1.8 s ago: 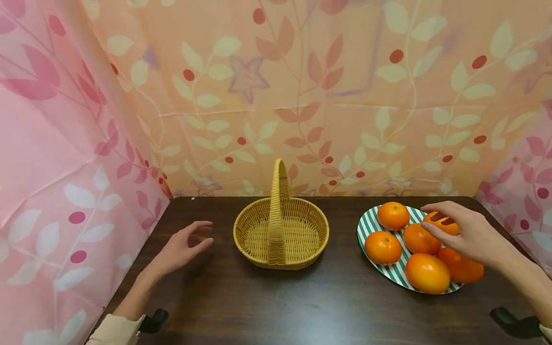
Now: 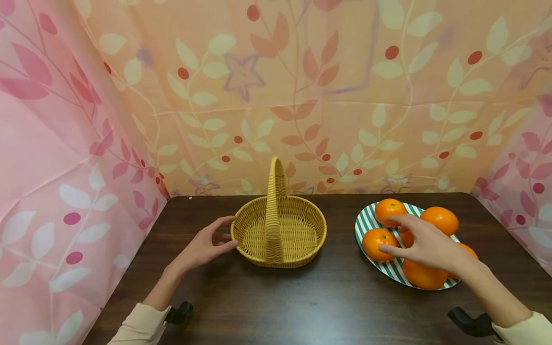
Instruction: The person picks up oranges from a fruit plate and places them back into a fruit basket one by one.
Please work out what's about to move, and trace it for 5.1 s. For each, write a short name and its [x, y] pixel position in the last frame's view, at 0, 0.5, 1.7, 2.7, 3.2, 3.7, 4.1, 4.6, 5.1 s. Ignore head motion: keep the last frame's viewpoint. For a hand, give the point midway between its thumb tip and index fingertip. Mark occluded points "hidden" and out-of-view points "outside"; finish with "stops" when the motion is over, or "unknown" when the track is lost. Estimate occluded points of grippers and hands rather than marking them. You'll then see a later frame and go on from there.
orange: [380, 244] [380, 244] [381, 244] [375, 230] [362, 223] [354, 220] [336, 216] [313, 219] [301, 228]
right hand: [384, 236] [381, 238] [376, 243] [374, 229] [362, 220] [355, 217] [337, 213] [312, 216] [299, 226]

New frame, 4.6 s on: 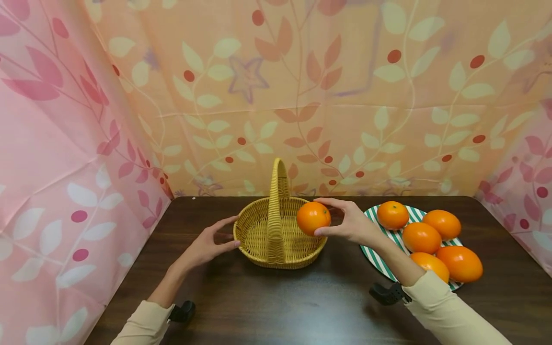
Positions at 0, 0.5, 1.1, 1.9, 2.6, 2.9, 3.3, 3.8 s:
orange: [313, 219] [301, 228] [301, 233] [281, 224] stops
right hand: [314, 218] [300, 227] [297, 234] [329, 226] [378, 226] [399, 232] [419, 245] [431, 255]

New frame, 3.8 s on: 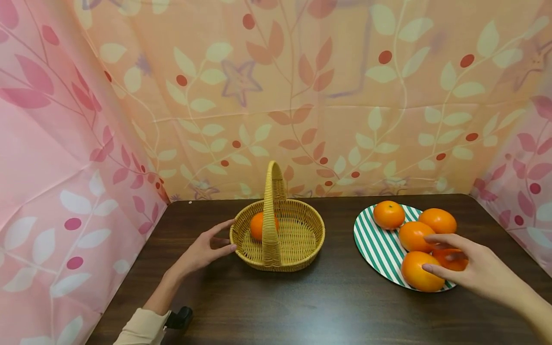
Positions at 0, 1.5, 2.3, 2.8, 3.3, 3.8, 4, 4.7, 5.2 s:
orange: [423, 271] [423, 271] [418, 267] [413, 255] [403, 244] [374, 233] [358, 228] [313, 225] [306, 232]
right hand: [427, 254] [422, 272] [420, 267] [418, 254] [408, 243] [379, 230] [363, 224] [317, 222] [309, 229]

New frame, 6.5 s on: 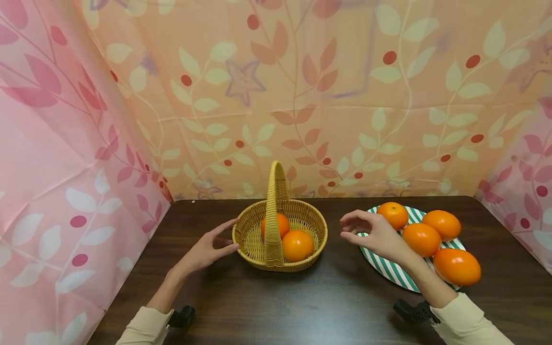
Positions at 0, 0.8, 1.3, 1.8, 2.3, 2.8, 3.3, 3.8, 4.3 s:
orange: [457, 267] [457, 267] [457, 267] [457, 267] [457, 267] [457, 267] [461, 265] [462, 248] [443, 236]
right hand: [341, 231] [393, 231] [436, 236] [464, 245] [465, 256] [463, 263] [467, 262] [468, 247] [448, 235]

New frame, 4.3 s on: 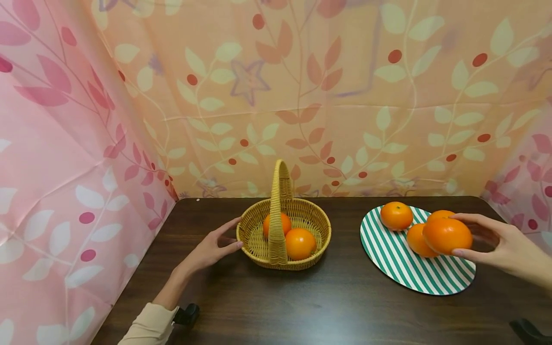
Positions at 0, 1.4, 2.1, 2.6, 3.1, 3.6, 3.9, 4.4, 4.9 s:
orange: [448, 236] [366, 210] [320, 213] [313, 216] [296, 219] stops
right hand: [453, 235] [371, 210] [323, 212] [316, 214] [328, 214] [354, 223] [374, 221] [432, 228] [444, 235]

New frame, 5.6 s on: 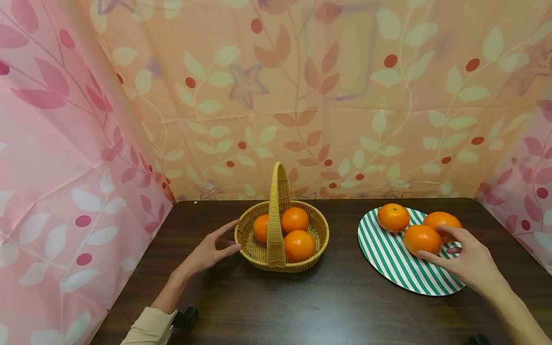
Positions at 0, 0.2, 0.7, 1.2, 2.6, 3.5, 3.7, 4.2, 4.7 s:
orange: [423, 241] [422, 241] [422, 241] [423, 240] [355, 213] [321, 215] [316, 219] [306, 238] [306, 238]
right hand: [431, 242] [428, 244] [428, 244] [429, 242] [361, 214] [326, 214] [322, 218] [328, 220] [352, 224]

